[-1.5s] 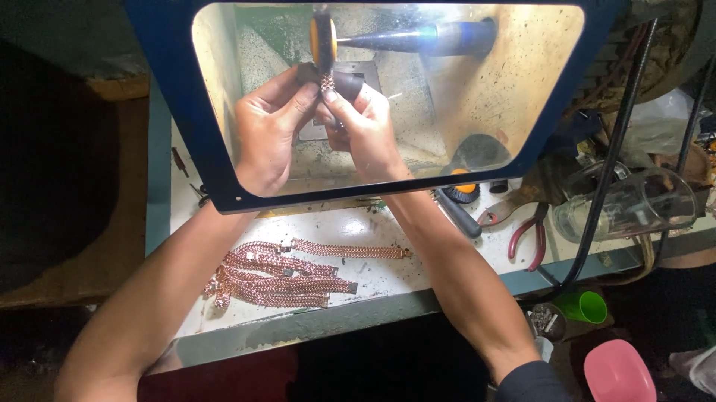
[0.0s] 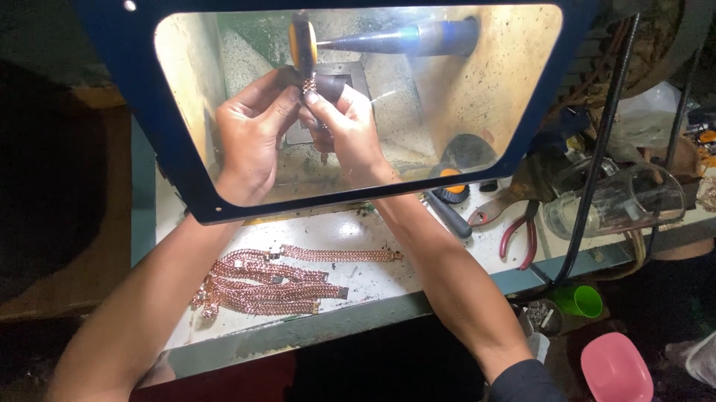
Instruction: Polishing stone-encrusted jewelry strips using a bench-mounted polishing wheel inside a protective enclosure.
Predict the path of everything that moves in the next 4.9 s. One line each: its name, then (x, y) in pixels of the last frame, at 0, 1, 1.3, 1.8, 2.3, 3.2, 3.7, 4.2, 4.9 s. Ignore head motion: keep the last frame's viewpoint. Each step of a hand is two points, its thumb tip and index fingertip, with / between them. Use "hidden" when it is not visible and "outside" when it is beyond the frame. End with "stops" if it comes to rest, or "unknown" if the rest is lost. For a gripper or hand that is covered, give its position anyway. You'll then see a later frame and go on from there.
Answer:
rose-gold stone-set bracelet strip: (309, 87) (307, 85) (307, 88) (305, 89) (305, 89) (309, 107) (311, 99) (309, 87) (305, 81)
left hand: (299, 90)/(295, 70) (298, 89)/(288, 70) (296, 88)/(298, 70) (295, 86)/(292, 64) (300, 84)/(288, 63) (301, 108)/(306, 98) (300, 88)/(299, 82) (302, 80)/(296, 66) (303, 77)/(295, 65)
right hand: (305, 94)/(297, 90) (301, 89)/(293, 104) (300, 96)/(291, 91) (295, 95)/(286, 103) (292, 92)/(282, 100) (340, 85)/(327, 106) (306, 108)/(300, 107) (308, 88)/(299, 89) (293, 89)/(284, 90)

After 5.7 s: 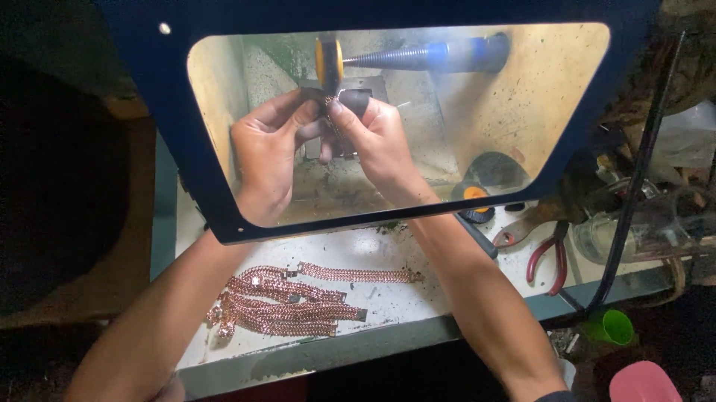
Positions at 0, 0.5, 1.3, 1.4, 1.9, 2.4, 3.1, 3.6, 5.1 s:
rose-gold stone-set bracelet strip: (331, 102) (334, 105) (332, 109) (332, 107) (331, 111) (332, 102) (331, 105) (325, 99) (382, 340)
left hand: (319, 96)/(316, 88) (325, 95)/(318, 86) (317, 94)/(314, 87) (315, 93)/(312, 84) (311, 94)/(311, 87) (306, 93)/(303, 87) (310, 95)/(312, 87) (311, 97)/(303, 85) (296, 344)/(302, 320)
right hand: (327, 102)/(315, 117) (318, 111)/(311, 124) (321, 118)/(309, 127) (324, 110)/(308, 120) (320, 120)/(307, 120) (322, 105)/(312, 125) (320, 112)/(305, 123) (316, 97)/(311, 121) (462, 352)/(439, 358)

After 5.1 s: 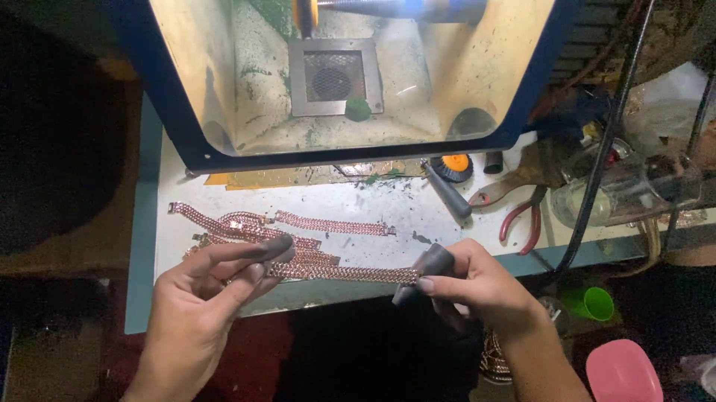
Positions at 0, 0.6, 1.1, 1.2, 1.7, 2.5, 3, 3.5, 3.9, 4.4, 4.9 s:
rose-gold stone-set bracelet strip: (342, 274) (372, 342) (375, 328) (374, 327) (361, 327) (328, 313) (321, 302) hidden hidden hidden hidden
rose-gold stone-set bracelet strip: (333, 226) (333, 226) (333, 226) (333, 226) (333, 226) (333, 226) (333, 226) (333, 226) (335, 228) (344, 231) (370, 264)
left hand: (259, 271)/(267, 250) (268, 360)/(254, 333) (266, 323)/(265, 315) (262, 327)/(257, 313) (253, 339)/(237, 310) (243, 379)/(248, 359) (258, 319)/(231, 317) (240, 255)/(238, 238) (206, 252)/(226, 233) (329, 249)/(330, 214) (345, 283)/(355, 261)
right hand: (417, 287)/(398, 296) (474, 343)/(467, 345) (451, 322)/(445, 330) (441, 328)/(437, 336) (443, 326)/(434, 351) (411, 338)/(410, 328) (409, 310)/(412, 296) (394, 252)/(410, 237) (378, 240)/(393, 226) (375, 248)/(386, 234) (417, 250)/(424, 213)

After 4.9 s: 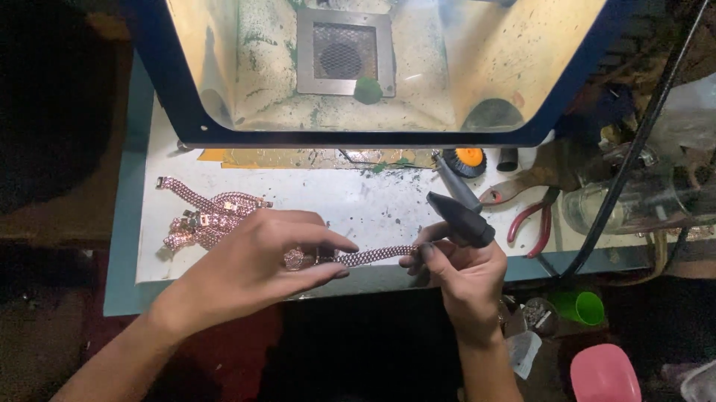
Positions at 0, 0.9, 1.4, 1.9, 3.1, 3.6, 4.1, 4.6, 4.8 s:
rose-gold stone-set bracelet strip: (371, 256) (375, 190) (372, 186) (362, 181) (363, 191) (361, 174) (366, 179) stops
green polishing compound lump: (368, 92) (368, 92) (368, 92) (368, 92) (368, 92) (368, 82) (341, 30) (337, 18) (337, 17)
left hand: (346, 276)/(359, 253) (352, 161)/(358, 151) (341, 135)/(350, 128) (340, 142)/(348, 129) (337, 141)/(346, 130) (345, 140)/(349, 123) stops
right hand: (423, 245)/(433, 206) (404, 227)/(409, 219) (392, 236)/(405, 214) (387, 234)/(396, 219) (394, 243)/(407, 243) (376, 97)/(396, 93) (327, 43)/outside (321, 29)/outside (324, 29)/outside

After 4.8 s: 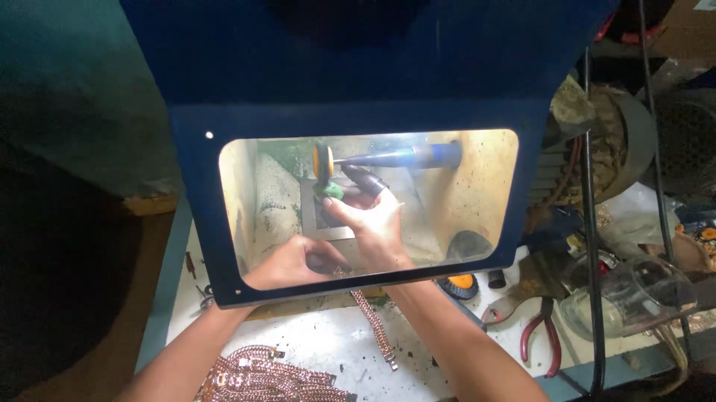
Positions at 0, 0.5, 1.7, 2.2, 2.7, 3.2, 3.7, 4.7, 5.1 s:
rose-gold stone-set bracelet strip: (371, 318) (372, 319) (337, 258) (329, 228) (328, 208) (326, 205) (321, 202) stops
left hand: (345, 281)/(350, 266) (347, 281)/(352, 265) (325, 221)/(323, 205) (306, 192)/(314, 186) (309, 187)/(316, 177) stops
right hand: (322, 203)/(346, 169) (323, 201)/(353, 168) (314, 212)/(308, 231) (320, 198)/(315, 196) (321, 193)/(314, 188) (319, 195)/(313, 192) (315, 198)/(307, 199) (318, 195)/(306, 203) (314, 200)/(307, 207)

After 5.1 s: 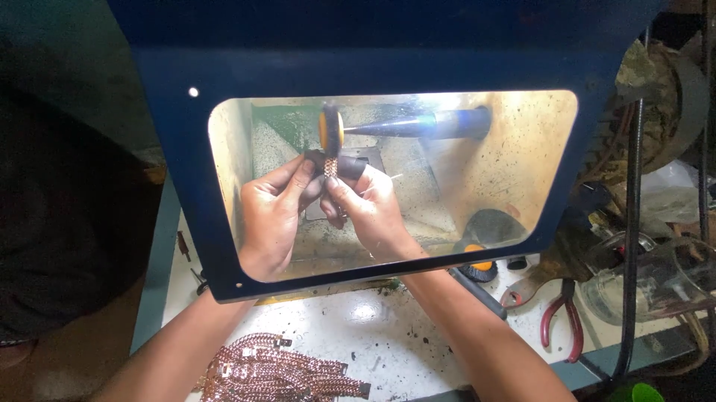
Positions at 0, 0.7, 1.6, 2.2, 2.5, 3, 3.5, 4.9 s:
rose-gold stone-set bracelet strip: (331, 171) (331, 168) (333, 168) (331, 164) (329, 166) (332, 165) (338, 165) (335, 194)
left hand: (317, 159)/(318, 148) (317, 158)/(322, 148) (314, 160)/(317, 149) (312, 159)/(312, 148) (310, 159)/(310, 147) (314, 158)/(312, 146) (317, 167)/(313, 148) (331, 194)/(329, 174)
right hand: (323, 175)/(315, 183) (322, 168)/(310, 174) (322, 175)/(313, 178) (322, 160)/(313, 180) (320, 162)/(318, 185) (329, 163)/(325, 178) (328, 169)/(322, 183) (332, 210)/(329, 203)

